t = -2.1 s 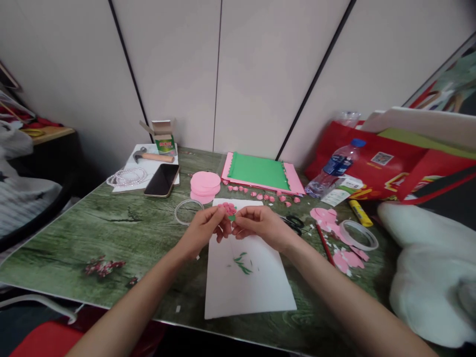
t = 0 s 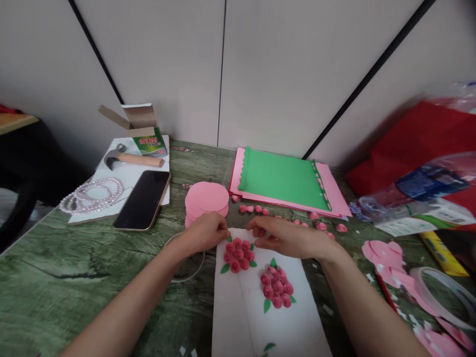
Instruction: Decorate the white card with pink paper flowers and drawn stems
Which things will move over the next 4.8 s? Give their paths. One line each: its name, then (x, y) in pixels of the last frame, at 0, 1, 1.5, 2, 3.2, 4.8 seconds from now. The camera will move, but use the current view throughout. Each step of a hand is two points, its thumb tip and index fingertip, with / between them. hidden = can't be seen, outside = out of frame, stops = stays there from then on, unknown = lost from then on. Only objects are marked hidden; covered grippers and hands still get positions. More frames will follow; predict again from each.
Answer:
white card with pink flowers: (264, 309) (264, 309) (264, 309) (264, 309) (267, 315) outside
left hand: (225, 235)/(224, 241) (230, 239)/(224, 239) (230, 240)/(224, 240) (235, 274)/(241, 273) outside outside
right hand: (256, 243)/(247, 235) (255, 240)/(246, 233) (258, 237)/(250, 235) outside/(296, 353) (344, 355)/(329, 323) outside

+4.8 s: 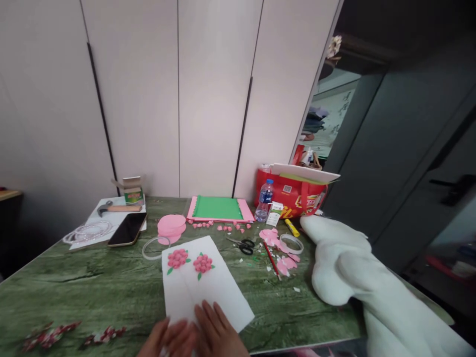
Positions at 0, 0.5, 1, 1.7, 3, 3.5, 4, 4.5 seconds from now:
white card with pink flowers: (199, 286) (200, 278) (200, 278) (208, 286) (211, 291) stops
black-handled scissors: (242, 244) (242, 244) (242, 244) (242, 244) (231, 259) (204, 238) stops
green paper scraps: hidden hidden hidden hidden hidden (257, 259) (268, 251) hidden
left hand: (182, 293)/(193, 290) (275, 238)/(273, 226) (260, 229)/(254, 226) (185, 256)/(180, 261) (222, 239)/(223, 247) (211, 230)/(207, 240) (208, 229)/(205, 239) (207, 230)/(205, 239)
right hand: (190, 350)/(187, 328) (274, 228)/(254, 235) (266, 223)/(262, 223) (240, 331)/(235, 279) (231, 243)/(229, 242) (242, 270)/(242, 246) (236, 246)/(237, 235) (247, 242)/(247, 238)

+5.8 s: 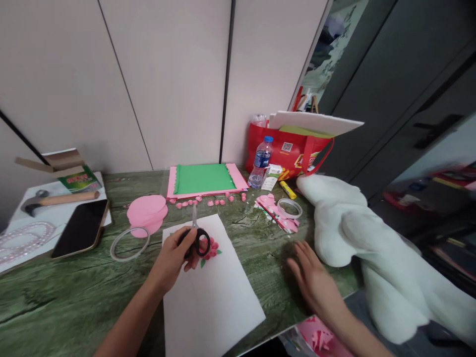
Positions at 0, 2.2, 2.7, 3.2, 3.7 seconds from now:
black-handled scissors: (195, 233) (254, 236) stops

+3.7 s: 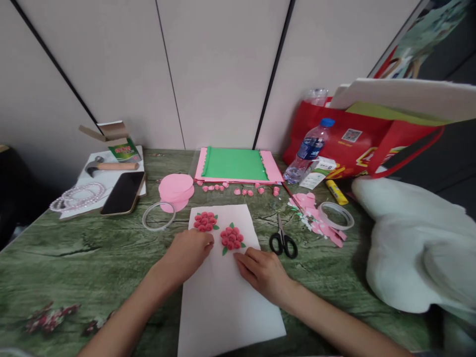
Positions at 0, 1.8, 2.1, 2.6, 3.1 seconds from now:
water bottle with blue label: (309, 152) (309, 152) (309, 152) (306, 146) (383, 132)
stack of white boards and green sheet: (405, 103) (438, 83) (430, 89) (425, 98) (425, 98)
left hand: (207, 242)/(205, 254) (224, 212)/(230, 209) (258, 185)/(263, 180) (266, 192)/(271, 191) (286, 181)/(289, 184)
right hand: (240, 261)/(235, 259) (394, 99)/(388, 90) (359, 119)/(358, 111) (312, 127)/(311, 116) (424, 89)/(422, 75)

